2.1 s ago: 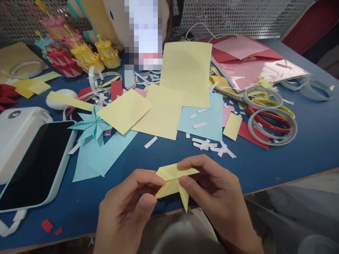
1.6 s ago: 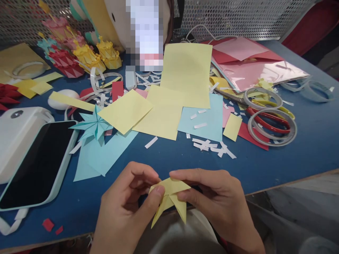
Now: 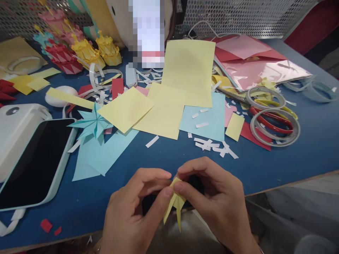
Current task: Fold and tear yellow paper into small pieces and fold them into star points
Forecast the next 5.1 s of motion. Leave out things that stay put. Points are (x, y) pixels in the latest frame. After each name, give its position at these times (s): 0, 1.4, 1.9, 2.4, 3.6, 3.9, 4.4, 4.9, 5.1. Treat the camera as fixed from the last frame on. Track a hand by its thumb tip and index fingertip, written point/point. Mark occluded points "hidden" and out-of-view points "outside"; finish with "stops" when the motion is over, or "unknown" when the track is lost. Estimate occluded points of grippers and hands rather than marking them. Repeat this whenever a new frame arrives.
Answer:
folded yellow origami piece: (175, 199) (174, 194) (178, 198) (179, 199) (175, 185) (175, 188) (173, 187) (174, 193) (174, 193)
left hand: (170, 183)/(172, 180) (166, 180)/(176, 176) (167, 182)/(175, 167) (169, 184)/(176, 166) (171, 178)/(168, 183) (162, 181)/(160, 189) (163, 180)/(163, 181) (165, 181)/(167, 180) (166, 183)/(168, 181)
right hand: (176, 179)/(177, 179) (178, 184)/(171, 185) (177, 180)/(180, 190) (179, 177)/(182, 184) (180, 182)/(178, 174) (177, 186)/(175, 174) (185, 180)/(184, 186) (177, 176)/(181, 186) (176, 179)/(181, 184)

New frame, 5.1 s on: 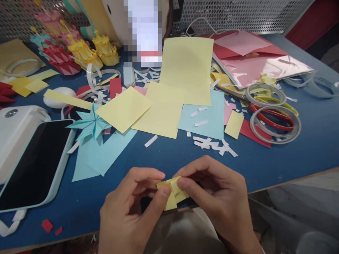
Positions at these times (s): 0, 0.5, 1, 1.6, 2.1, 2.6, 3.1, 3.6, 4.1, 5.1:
folded yellow origami piece: (173, 192) (173, 193) (169, 192) (167, 185) (166, 185) (170, 181) (171, 180) (172, 189) (173, 193) (181, 196)
left hand: (164, 182)/(166, 181) (168, 184)/(169, 177) (157, 181)/(165, 181) (169, 181)/(170, 177) (166, 181)/(165, 179) (166, 179)/(161, 185) (165, 183)/(160, 190) (165, 184)/(165, 190) (165, 183)/(168, 186) (173, 189)/(179, 188)
right hand: (175, 178)/(179, 183) (178, 178)/(181, 184) (171, 184)/(171, 178) (179, 177)/(180, 178) (177, 176)/(173, 177) (179, 175)/(172, 173) (179, 176)/(175, 179) (174, 177)/(175, 183) (175, 174)/(179, 183) (187, 179)/(180, 186)

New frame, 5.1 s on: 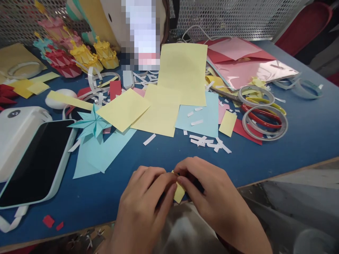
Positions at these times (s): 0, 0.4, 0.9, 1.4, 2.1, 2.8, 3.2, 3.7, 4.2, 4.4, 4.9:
folded yellow origami piece: (178, 189) (177, 188) (177, 186) (178, 188) (174, 184) stops
left hand: (170, 183)/(176, 182) (167, 184)/(173, 173) (172, 186)/(175, 183) (176, 195)/(178, 179) (155, 207)/(177, 190) (161, 206)/(178, 186) (163, 201)/(180, 186) (162, 208)/(180, 189) (159, 211)/(178, 190) (158, 210)/(178, 192) (152, 210)/(180, 193)
right hand: (184, 173)/(177, 180) (184, 178)/(176, 183) (185, 176)/(175, 179) (188, 175)/(172, 182) (186, 179)/(177, 186) (184, 178)/(183, 188) stops

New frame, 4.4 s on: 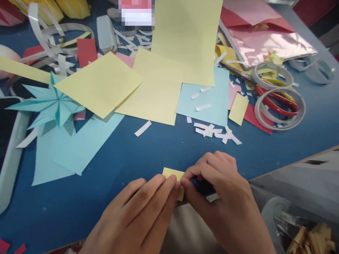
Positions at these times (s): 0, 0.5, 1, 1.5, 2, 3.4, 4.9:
folded yellow origami piece: (174, 181) (173, 181) (175, 183) (176, 183) (178, 185) (179, 185) (180, 189)
left hand: (156, 213)/(179, 192) (150, 216)/(183, 194) (157, 212)/(181, 191) (162, 200)/(178, 187) (163, 199)/(180, 184) (172, 194)/(181, 185) (163, 187)/(177, 187)
right hand: (186, 172)/(187, 188) (187, 173)/(188, 190) (195, 171)/(192, 178) (189, 169)/(186, 176) (193, 173)/(187, 185) (192, 173)/(187, 184) (184, 184)/(180, 195)

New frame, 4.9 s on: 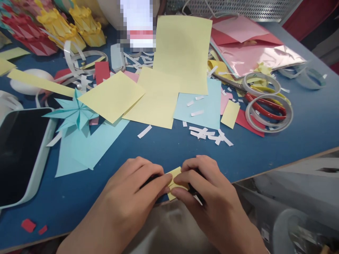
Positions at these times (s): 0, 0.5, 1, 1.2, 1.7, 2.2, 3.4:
left hand: (161, 181)/(173, 181) (162, 181)/(166, 183) (163, 179)/(162, 186) (163, 178)/(163, 184) (162, 179)/(161, 187) (160, 178)/(163, 181) (140, 197)/(163, 192)
right hand: (179, 179)/(176, 189) (178, 176)/(175, 190) (176, 176)/(175, 192) (178, 175)/(177, 190) (175, 174)/(175, 189) (175, 173)/(174, 186) (177, 170)/(173, 185)

